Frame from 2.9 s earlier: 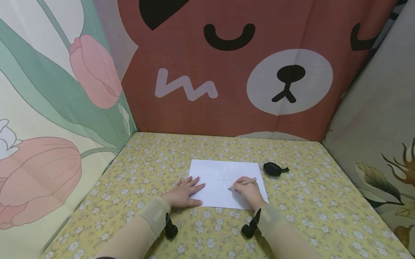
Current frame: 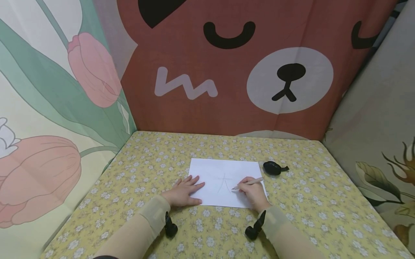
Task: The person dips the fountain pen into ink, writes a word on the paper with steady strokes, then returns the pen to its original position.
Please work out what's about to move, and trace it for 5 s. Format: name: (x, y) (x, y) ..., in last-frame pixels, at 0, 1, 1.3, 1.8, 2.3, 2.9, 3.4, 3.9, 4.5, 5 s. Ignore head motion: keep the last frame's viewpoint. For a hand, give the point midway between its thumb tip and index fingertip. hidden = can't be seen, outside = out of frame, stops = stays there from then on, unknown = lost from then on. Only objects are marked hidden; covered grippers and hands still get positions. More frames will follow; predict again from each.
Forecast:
slim light-colored pen: (248, 183) (248, 180) (249, 178) (253, 177) (253, 177) (259, 176) (261, 173) (271, 172) (282, 171) (289, 173)
right hand: (240, 186) (240, 179) (244, 176) (252, 175) (252, 175) (261, 174) (264, 174) (273, 173) (285, 172) (292, 174)

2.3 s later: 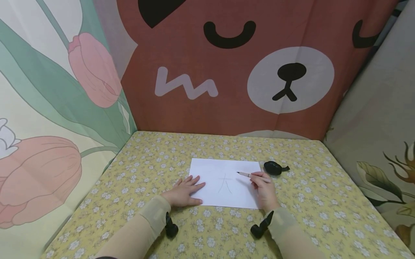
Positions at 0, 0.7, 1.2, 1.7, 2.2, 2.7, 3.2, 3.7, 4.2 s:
slim light-colored pen: (254, 177) (259, 176) (262, 173) (272, 172) (283, 171) (290, 173) (289, 174) (289, 176) (289, 178)
right hand: (252, 175) (262, 174) (265, 174) (274, 172) (286, 172) (293, 174) (294, 177) stops

